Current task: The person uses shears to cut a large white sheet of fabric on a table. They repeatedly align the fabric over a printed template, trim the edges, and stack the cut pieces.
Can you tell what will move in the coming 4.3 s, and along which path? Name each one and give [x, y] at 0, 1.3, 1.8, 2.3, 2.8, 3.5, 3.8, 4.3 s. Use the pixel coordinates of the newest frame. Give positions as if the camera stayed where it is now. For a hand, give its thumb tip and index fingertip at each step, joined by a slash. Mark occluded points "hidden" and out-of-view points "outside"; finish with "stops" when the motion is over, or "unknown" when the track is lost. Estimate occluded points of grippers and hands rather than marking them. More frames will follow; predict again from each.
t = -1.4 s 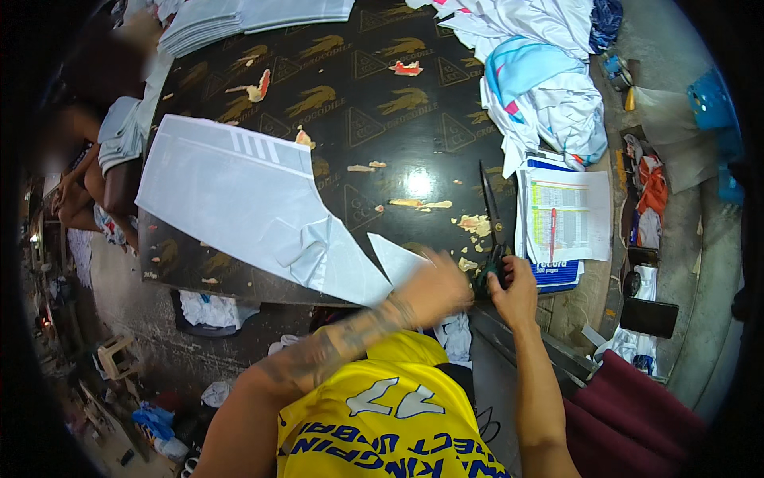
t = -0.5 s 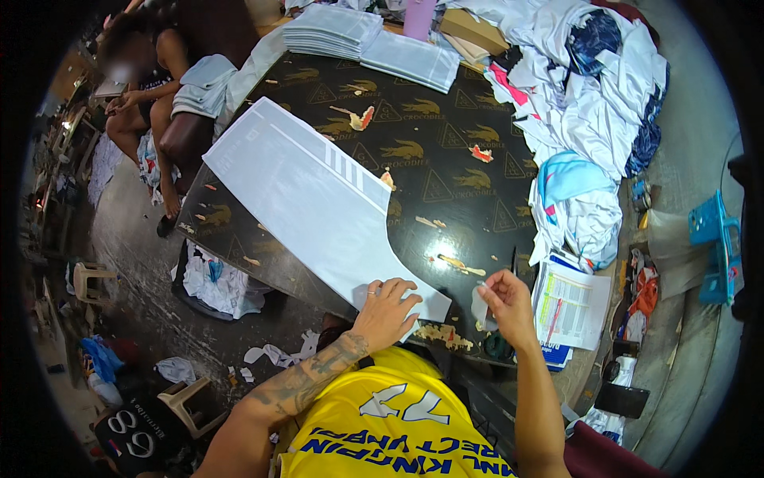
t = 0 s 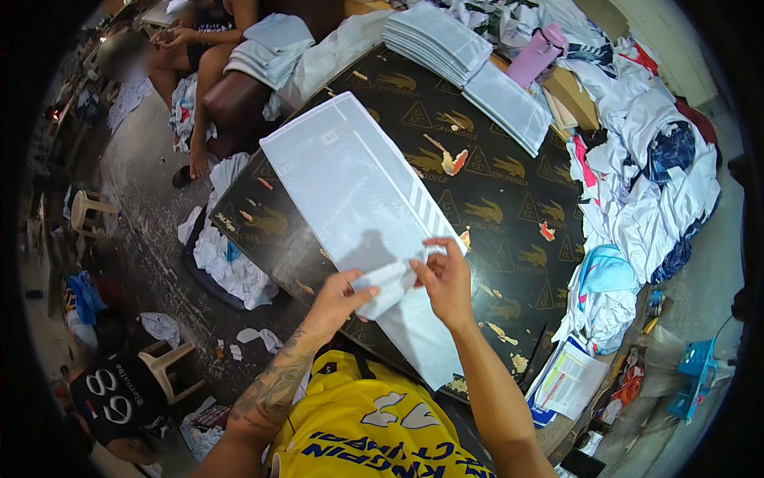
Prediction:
white cut jersey panel: [364, 221] [378, 245] [354, 235] [354, 223] [347, 237] [433, 40] [442, 41] [441, 35]
small white fabric scrap: [388, 284] [358, 226] hidden hidden hidden hidden hidden hidden
left hand: [379, 291]/[379, 287] [415, 361]/[417, 345] [314, 242]/[306, 232] [337, 284]/[327, 265] [288, 249]/[286, 244] [386, 28]/[381, 20] [407, 23]/[400, 20] [285, 260]/[308, 271]
right hand: [414, 262]/[423, 250] [476, 356]/[481, 351] [334, 154]/[359, 164] [443, 284]/[442, 299] [415, 223]/[418, 226] [479, 64]/[489, 66] [472, 56]/[481, 62] [530, 210]/[536, 218]

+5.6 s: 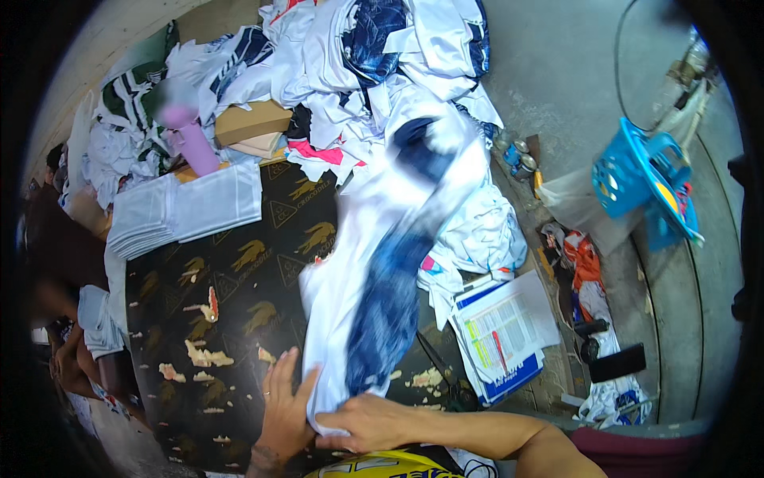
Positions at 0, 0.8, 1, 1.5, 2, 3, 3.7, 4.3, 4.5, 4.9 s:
large dark-handled shears: [448, 378] [448, 378] [448, 378] hidden hidden outside [356, 463] [285, 443] [265, 434] [236, 414]
white fabric with navy PHANTOM print: [376, 275] [139, 429] [187, 431] [220, 392] [235, 330] [230, 405] [245, 422] [197, 391] [193, 377] [181, 356]
white fabric with navy 19 print: hidden hidden outside [191, 464] [207, 443] [196, 448] [200, 441] [201, 432] [203, 430] [210, 434]
right hand: [323, 438]/[328, 423] [341, 292]/[329, 279] [429, 314]/[420, 308] [349, 456]/[359, 419] [327, 282]/[335, 242] outside/[454, 473] outside/[400, 473] [308, 475]/[334, 460] [288, 467]/[321, 455] [253, 448]/[284, 439]

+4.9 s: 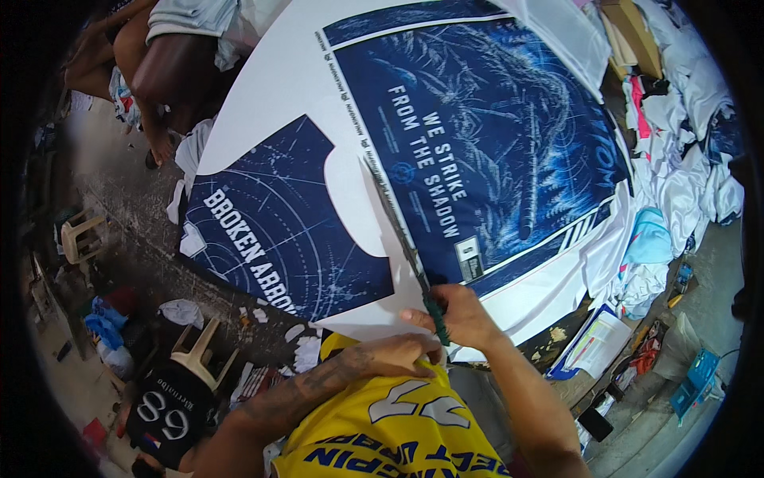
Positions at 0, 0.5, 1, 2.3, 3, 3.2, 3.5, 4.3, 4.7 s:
large dark-handled shears: [412, 257] [377, 185] [341, 97] [583, 344] stops
white fabric with navy PHANTOM print: [483, 155] [492, 176] [494, 161] [665, 167] stops
white fabric with navy 19 print: [281, 227] [285, 254] [273, 224] [425, 298] [288, 343] [386, 277] [442, 276] [459, 218] [459, 218]
left hand: [435, 377]/[434, 361] [440, 377]/[440, 363] [397, 253]/[388, 254] [434, 321]/[428, 299] [192, 110]/[185, 38] [334, 169]/[310, 109] [304, 202]/[280, 165] [570, 73]/[574, 60] [560, 15]/[554, 20]
right hand: [396, 312]/[425, 309] [357, 248]/[392, 255] [318, 136]/[363, 173] [473, 344]/[478, 311] [432, 374]/[440, 358] [508, 348]/[521, 337] [515, 353]/[544, 346] [584, 136]/[589, 133] [581, 73]/[579, 57]

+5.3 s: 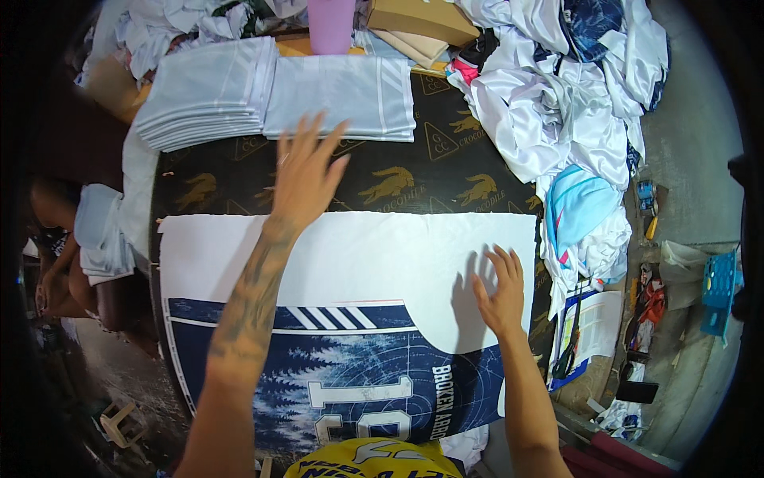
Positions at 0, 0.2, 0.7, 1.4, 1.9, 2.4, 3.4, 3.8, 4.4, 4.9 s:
white fabric with navy 19 print: [352, 335] [351, 337] [347, 315] [368, 397] [376, 352] [358, 312] [357, 293] [342, 325] [337, 312] [370, 311]
left hand: [333, 163]/[341, 131] [224, 259]/[194, 234] [173, 416]/[169, 420] outside/[196, 470] [158, 259]/[159, 261] [188, 197]/[181, 196] [284, 377]/[247, 362] [239, 405]/[211, 396] [223, 308]/[194, 288] [391, 397]/[395, 379]
right hand: [477, 278]/[488, 255] [467, 296]/[490, 265] [519, 399]/[505, 394] [518, 455]/[542, 437] [586, 310]/[581, 316] [523, 217]/[524, 223] [503, 366]/[505, 367] [517, 359]/[525, 357] [482, 330]/[488, 321] [502, 380]/[513, 381]

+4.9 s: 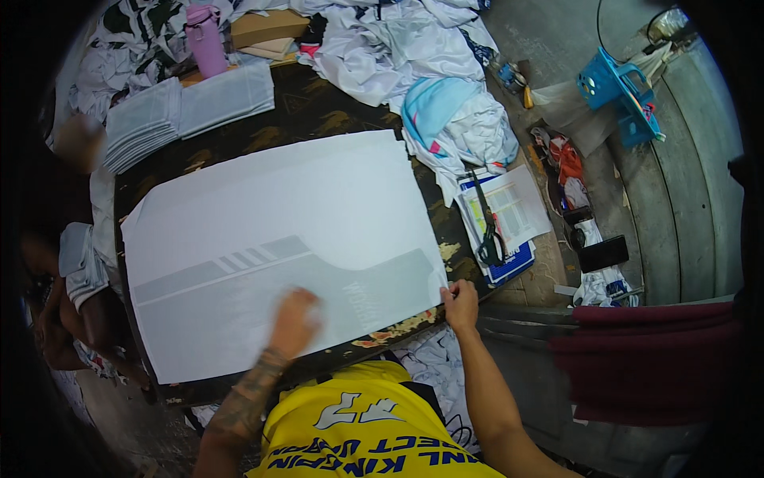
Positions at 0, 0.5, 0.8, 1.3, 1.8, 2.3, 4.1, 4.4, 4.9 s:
white fabric with navy PHANTOM print: [400, 56] [400, 56] [390, 53] [420, 8] [332, 157] [231, 459] [260, 291] [244, 293] [249, 302]
left hand: [319, 321]/[317, 302] [353, 243]/[338, 209] [255, 334]/[246, 317] [369, 138]/[321, 98] unknown
right hand: [441, 291]/[453, 289] [450, 235]/[458, 243] [403, 72]/[407, 74] outside [671, 90]/[664, 72] [386, 461]/[362, 443] [420, 162]/[427, 152] [439, 229]/[440, 208] [455, 324]/[454, 306]

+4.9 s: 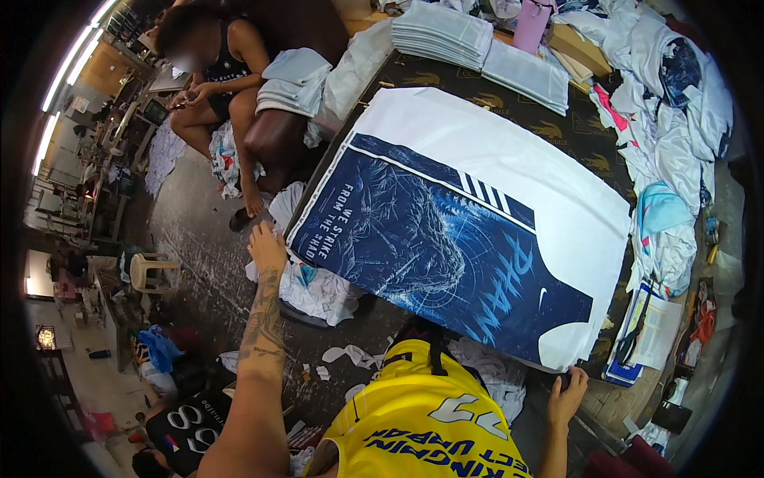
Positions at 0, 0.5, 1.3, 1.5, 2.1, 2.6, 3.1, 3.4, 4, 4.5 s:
white fabric with navy PHANTOM print: [454, 233] [460, 230] [448, 260] [449, 236] [491, 265] [488, 237] [494, 230] [502, 232] [504, 226] [475, 213]
left hand: [285, 230]/[279, 226] [370, 129]/[372, 116] [365, 284]/[381, 279] [344, 304]/[352, 299] [317, 163]/[320, 165] [398, 109]/[390, 112] [410, 91]/[401, 89] [486, 237]/[493, 216] [576, 284]/[587, 253] [361, 193]/[347, 167]
right hand: [557, 382]/[570, 368] [569, 357]/[583, 335] [515, 359]/[523, 358] [517, 394]/[519, 391] [629, 356]/[633, 357] [629, 248]/[626, 262] [622, 221]/[621, 232] [591, 316]/[595, 316] [563, 349]/[565, 359] [582, 315]/[590, 307]

